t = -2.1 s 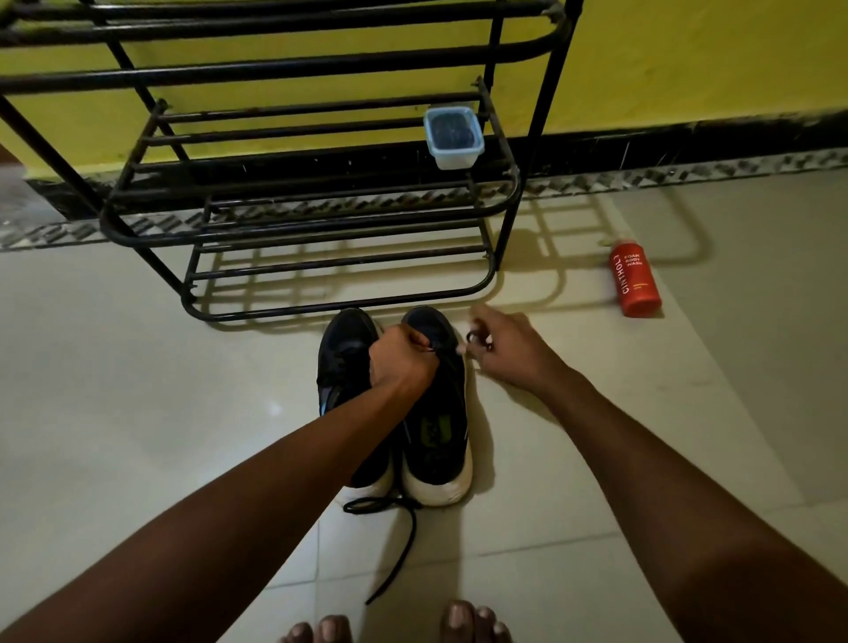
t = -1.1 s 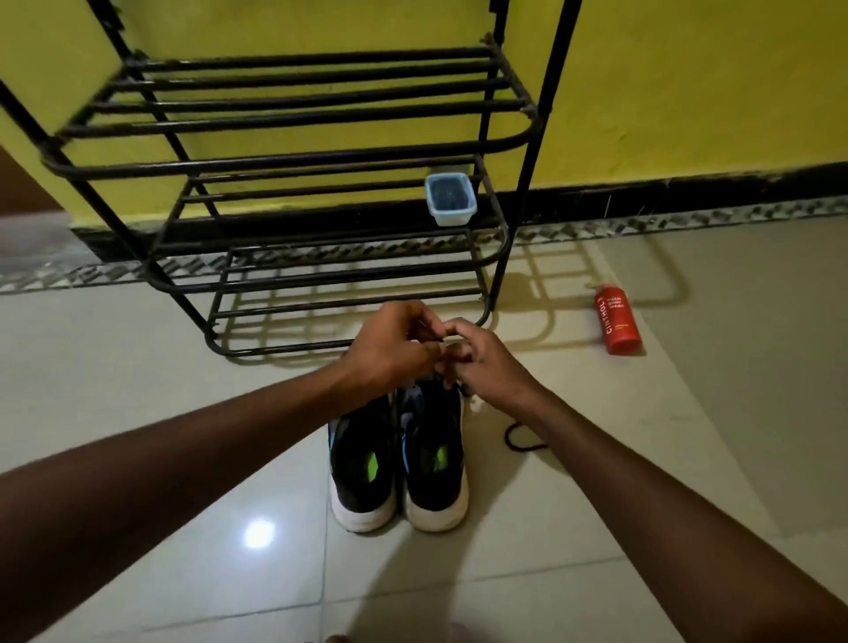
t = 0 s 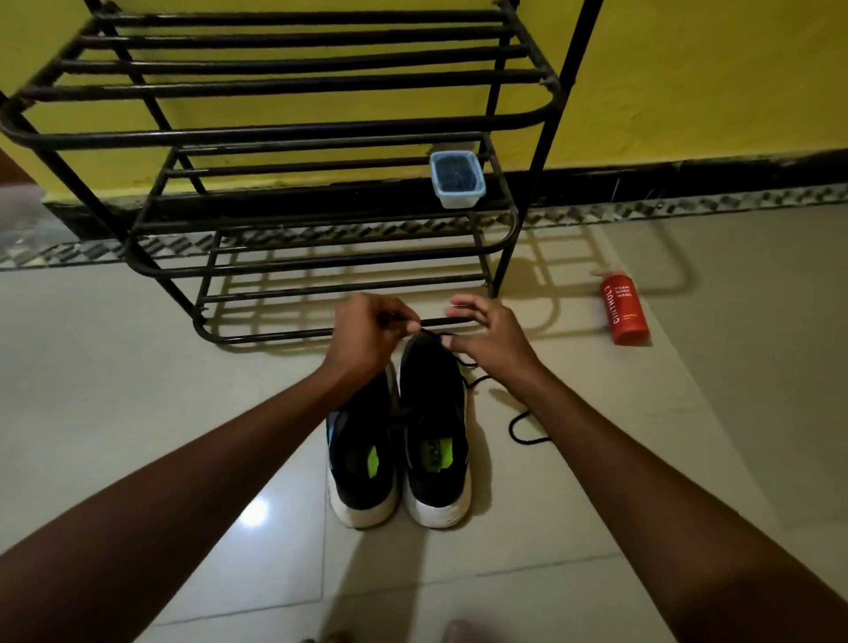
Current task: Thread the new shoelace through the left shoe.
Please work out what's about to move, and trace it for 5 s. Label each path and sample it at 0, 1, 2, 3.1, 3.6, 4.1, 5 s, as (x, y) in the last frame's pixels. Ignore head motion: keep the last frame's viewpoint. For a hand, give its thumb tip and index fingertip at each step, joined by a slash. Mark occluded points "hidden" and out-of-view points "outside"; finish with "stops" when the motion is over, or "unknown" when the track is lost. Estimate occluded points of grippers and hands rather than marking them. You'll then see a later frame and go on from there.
black shoelace: (474, 379) (480, 390) (507, 381) (510, 382) (510, 381) (512, 381) (406, 359)
left hand: (414, 327)/(419, 324) (434, 414)/(417, 375) (409, 388)/(411, 382) (409, 392)/(412, 380) (409, 391)/(414, 381) (412, 363)/(402, 363) (379, 325)/(374, 333)
right hand: (443, 342)/(449, 307) (449, 347)/(451, 358) (422, 379)/(419, 376) (432, 380)/(436, 353) (437, 376)/(443, 352) (439, 380)/(442, 357) (440, 411)/(450, 401)

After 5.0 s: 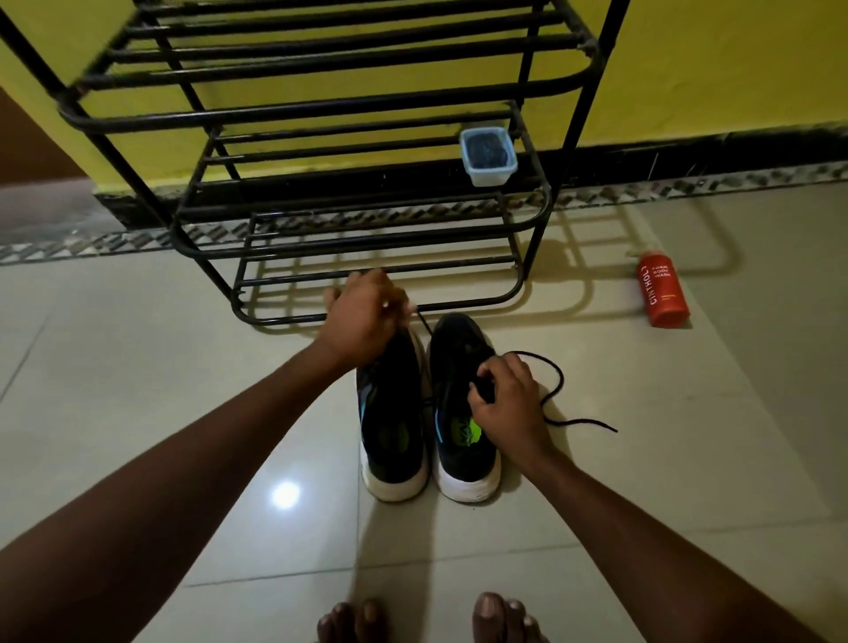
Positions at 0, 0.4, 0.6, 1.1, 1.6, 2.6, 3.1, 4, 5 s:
black shoelace: (437, 337) (427, 348) (426, 339) (434, 311) (442, 290) (423, 252) (435, 244) (434, 245) (495, 365)
left hand: (411, 303)/(406, 312) (398, 334)/(384, 310) (413, 317)/(399, 320) (422, 277)/(420, 286) (451, 215)/(450, 218) (402, 12)/(409, 65) outside outside (441, 354)/(449, 332)
right hand: (471, 390)/(481, 381) (474, 387)/(481, 379) (472, 365)/(478, 374) (479, 348)/(486, 352) (497, 248)/(492, 253) (548, 29)/(509, 94) outside/(497, 48) outside (479, 328)/(476, 325)

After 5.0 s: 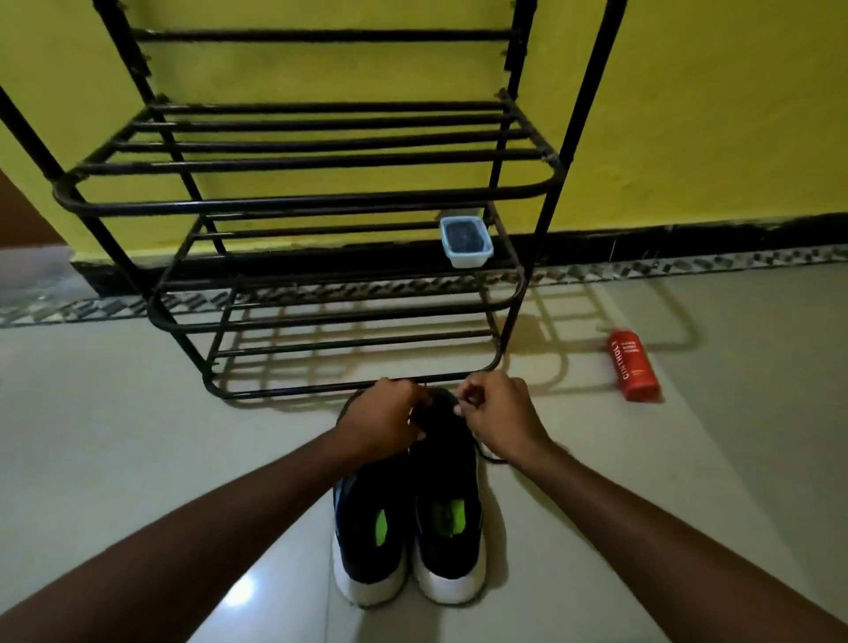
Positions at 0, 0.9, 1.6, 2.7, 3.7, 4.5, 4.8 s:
black shoelace: (477, 444) (485, 454) (426, 341) (450, 338) (448, 414) (437, 435) (431, 436)
left hand: (422, 433)/(430, 409) (423, 402)/(433, 395) (434, 97)/(433, 106) (466, 106)/(465, 113) (412, 419)/(407, 413) (415, 448)/(422, 450) (412, 445)/(419, 453)
right hand: (461, 405)/(457, 403) (471, 382)/(466, 374) (498, 110)/(507, 90) (503, 116)/(540, 85) (458, 398)/(455, 393) (442, 437)/(438, 435) (441, 441)/(433, 439)

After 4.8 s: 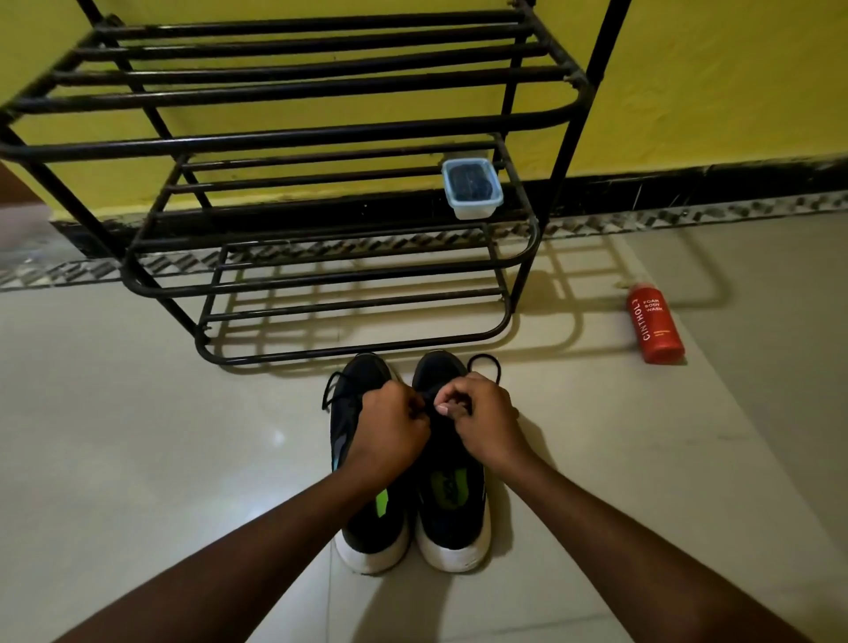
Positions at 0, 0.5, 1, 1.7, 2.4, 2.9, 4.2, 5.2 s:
black shoelace: (433, 403) (431, 406) (431, 408) (408, 394) (411, 397) (407, 396) (461, 407) (462, 405)
left hand: (414, 414)/(420, 421) (416, 410)/(424, 412) (409, 403)/(426, 406) (405, 395)/(400, 372) (388, 388)/(387, 379) (393, 380)/(401, 362) (447, 407)/(458, 407) (441, 406)/(455, 414)
right hand: (444, 408)/(436, 406) (448, 416)/(436, 416) (444, 405)/(441, 399) (459, 451)/(458, 430) (466, 455)/(463, 428) (456, 439)/(463, 407) (469, 415)/(475, 407) (469, 413)/(474, 406)

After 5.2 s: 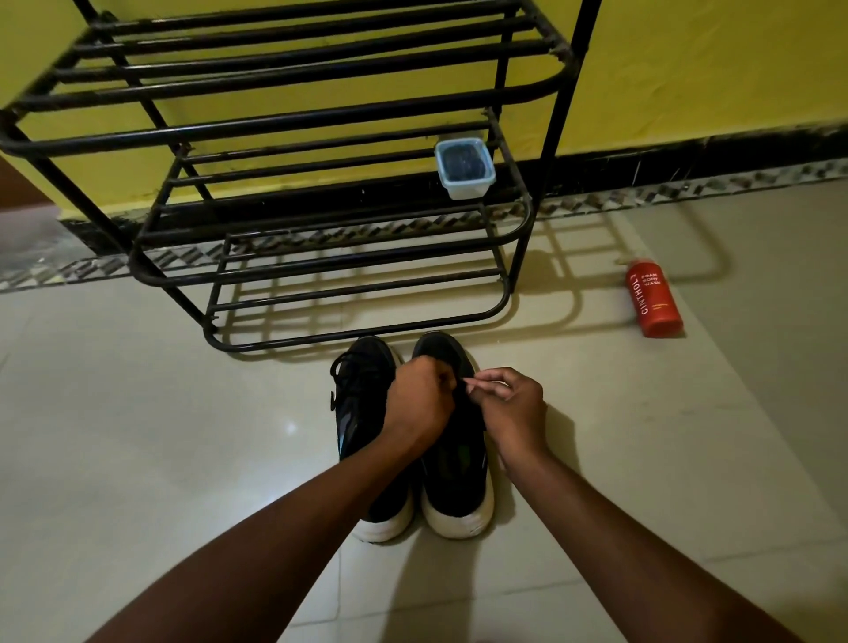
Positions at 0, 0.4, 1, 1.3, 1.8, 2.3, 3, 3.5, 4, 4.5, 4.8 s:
black shoelace: (461, 382) (460, 383) (461, 382) (462, 383) (464, 385) (461, 384) (459, 382) (468, 367) (476, 360) (486, 371) (483, 340)
left hand: (441, 383)/(455, 390) (448, 385)/(459, 386) (451, 382)/(457, 381) (449, 385)/(458, 388) (448, 383)/(455, 382) (447, 384)/(448, 380) (447, 378)/(454, 375) (459, 382)/(448, 352) (452, 383)/(438, 368) (452, 387)/(437, 368) (450, 394)/(436, 372)
right hand: (469, 389)/(473, 382) (469, 390)/(474, 382) (468, 391)/(474, 383) (468, 390)/(477, 383) (469, 392)/(480, 382) (470, 394)/(480, 385) (471, 381)/(476, 375) (485, 356)/(491, 339) (499, 348)/(494, 357) (501, 364)/(500, 377) (492, 306)/(499, 332)

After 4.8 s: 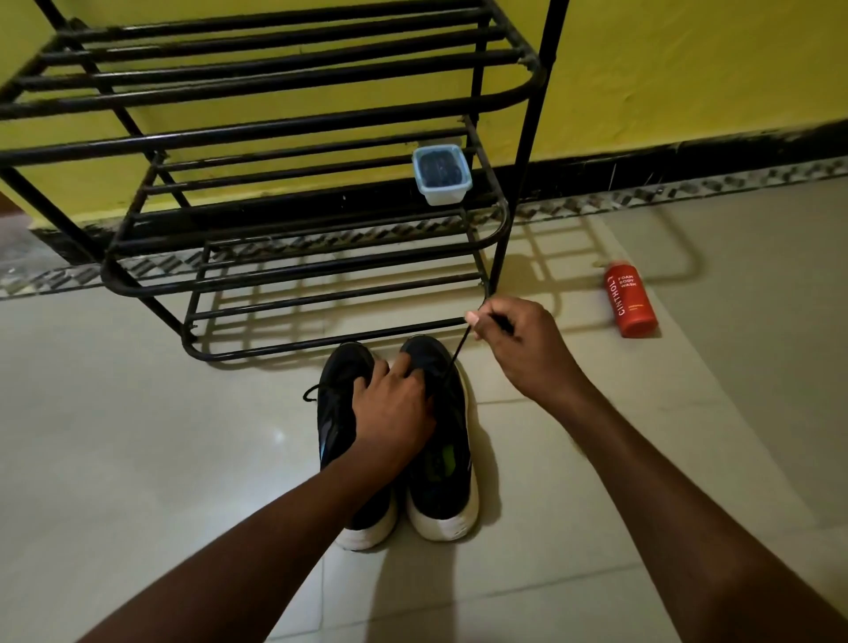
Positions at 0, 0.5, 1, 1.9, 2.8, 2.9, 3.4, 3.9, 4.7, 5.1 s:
black shoelace: (461, 345) (466, 335) (450, 320) (468, 300) (466, 365) (462, 368) (426, 391) (415, 389) (409, 392) (389, 391)
left hand: (432, 399)/(418, 377) (471, 377)/(470, 342) (405, 295)/(406, 297) (453, 282)/(453, 299) (429, 407)/(417, 395) (419, 405)/(415, 411) (403, 397)/(406, 399) (402, 403)/(404, 403) (392, 384)/(400, 383) (383, 339)/(387, 342)
right hand: (470, 310)/(476, 337) (477, 292)/(484, 309) (509, 354)/(501, 352) (488, 334)/(479, 335) (482, 381)/(476, 376) (473, 386)/(469, 382) (426, 403)/(433, 397) (426, 392)/(424, 368) (433, 418)/(440, 390) (445, 417)/(461, 401)

